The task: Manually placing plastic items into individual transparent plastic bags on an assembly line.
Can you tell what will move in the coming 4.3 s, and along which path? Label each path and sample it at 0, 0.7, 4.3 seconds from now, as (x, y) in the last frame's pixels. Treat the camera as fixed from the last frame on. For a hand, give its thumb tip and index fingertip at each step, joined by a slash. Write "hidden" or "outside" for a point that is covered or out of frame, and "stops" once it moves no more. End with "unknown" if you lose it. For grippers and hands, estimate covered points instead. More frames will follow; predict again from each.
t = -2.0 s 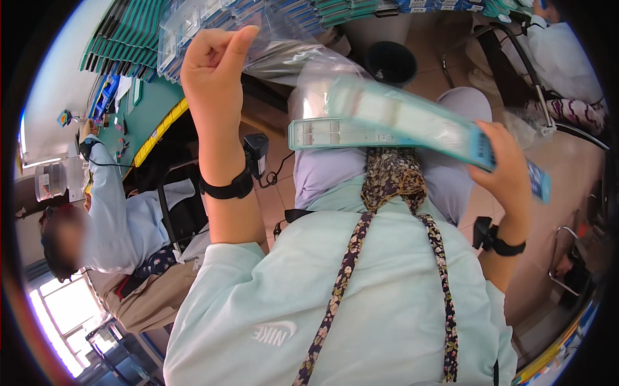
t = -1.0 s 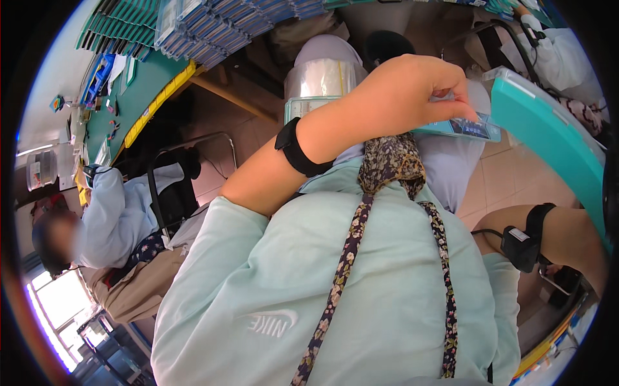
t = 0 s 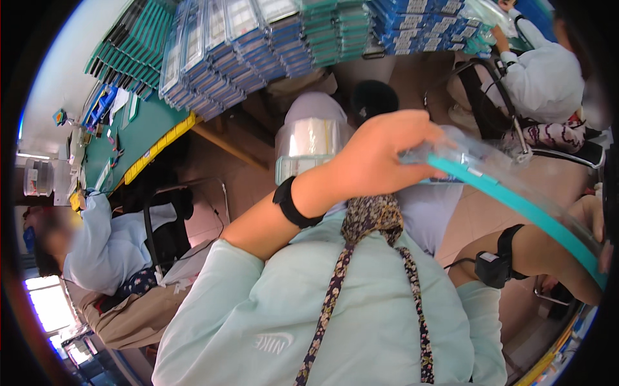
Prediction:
long teal case with clear lid: (527, 203) (586, 230) (480, 161)
transparent plastic bag: (527, 179) (596, 217) (480, 161)
left hand: (427, 170)/(450, 145) (441, 196)/(473, 167) outside

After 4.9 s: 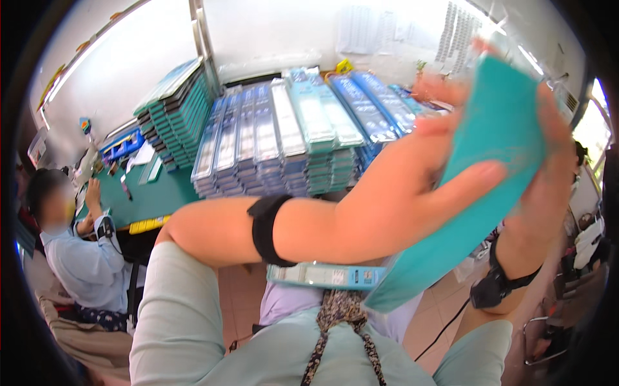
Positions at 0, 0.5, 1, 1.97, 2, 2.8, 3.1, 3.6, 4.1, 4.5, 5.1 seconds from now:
long teal case with clear lid: (464, 198) (448, 242) (428, 245) (424, 246) (423, 244) (410, 247) (425, 247) (435, 228) (420, 229) (418, 231) (452, 240)
transparent plastic bag: (464, 198) (453, 226) (431, 231) (422, 234) (422, 233) (412, 226) (422, 240) (431, 218) (418, 218) (418, 219) (459, 224)
thin adhesive backing strip: hidden (492, 144) (455, 143) (466, 157) (463, 158) (396, 137) (288, 102) hidden hidden hidden hidden
left hand: (490, 170)/(470, 187) (441, 277)/(450, 225) (411, 282)/(406, 248) (395, 170)/(437, 133) (395, 169)/(438, 134) (365, 68)/(375, 63) (250, 26)/(265, 33) (368, 220)/(377, 203) (410, 279)/(393, 238) (405, 280)/(403, 228) (424, 296)/(426, 232)
right hand: (541, 79)/(466, 54) (492, 197)/(439, 193) (468, 173)/(429, 180) (452, 172)/(422, 152) (448, 175)/(426, 152) (424, 180)/(437, 180) (418, 200)/(448, 157) (409, 257)/(433, 200) (417, 241)/(427, 199) (408, 251)/(408, 204) (506, 204)/(431, 205)

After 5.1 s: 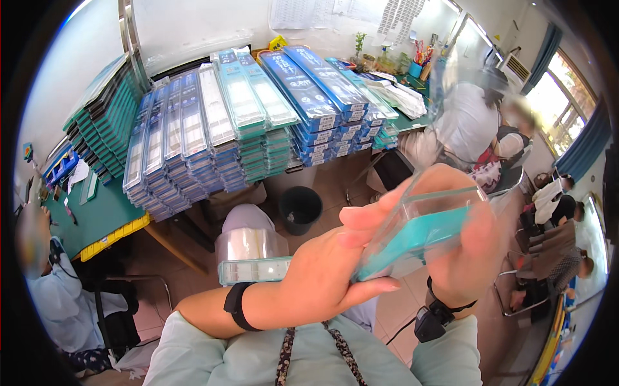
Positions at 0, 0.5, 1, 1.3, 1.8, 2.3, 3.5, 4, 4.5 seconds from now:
long teal case with clear lid: (414, 236) (409, 255) (390, 255) (401, 248) (411, 241) (400, 228) (385, 225) (367, 216) (380, 207)
transparent plastic bag: (421, 217) (419, 235) (389, 242) (401, 234) (411, 230) (400, 220) (390, 240) (367, 230) (379, 219)
left hand: (388, 292)/(380, 223) (391, 299)/(388, 208) (401, 296)/(367, 249) (417, 300)/(394, 237) (408, 273)/(376, 218) (396, 257)/(372, 199) (355, 259)/(369, 241) (339, 241)/(349, 229) (344, 219)/(337, 206)
right hand: (494, 207)/(384, 200) (457, 210)/(400, 225) (464, 334)/(394, 188) (460, 345)/(404, 174) (423, 323)/(402, 214) (412, 292)/(399, 204) (414, 239)/(412, 229) (402, 224)/(407, 212) (407, 210)/(408, 200)

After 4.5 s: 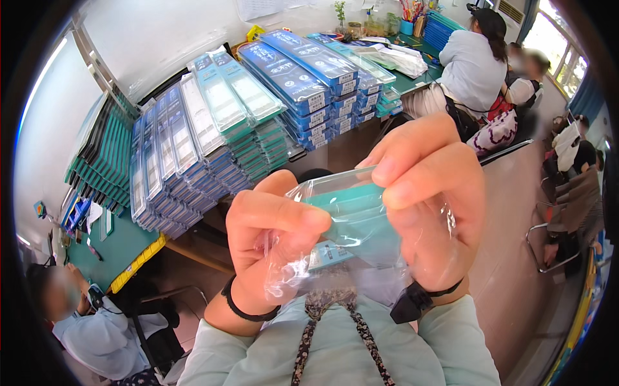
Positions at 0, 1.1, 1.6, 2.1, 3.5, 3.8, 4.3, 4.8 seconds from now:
long teal case with clear lid: (358, 214) (367, 213) (368, 228) (369, 239) (362, 265) (359, 249) (359, 245) (352, 257)
transparent plastic bag: (358, 230) (367, 213) (368, 228) (369, 239) (362, 265) (359, 249) (359, 245) (352, 257)
left hand: (317, 232)/(304, 219) (338, 242)/(313, 268) (320, 258)/(330, 265) (324, 257)/(329, 274) (322, 281)/(323, 300) (317, 266)/(316, 282) (323, 286)/(310, 222) (329, 266)/(353, 235)
right hand: (396, 215)/(395, 200) (424, 212)/(413, 204) (424, 212)/(416, 208) (424, 222)/(419, 220) (420, 264)/(414, 243) (426, 244)/(412, 218) (429, 224)/(409, 205) (402, 256)/(366, 225)

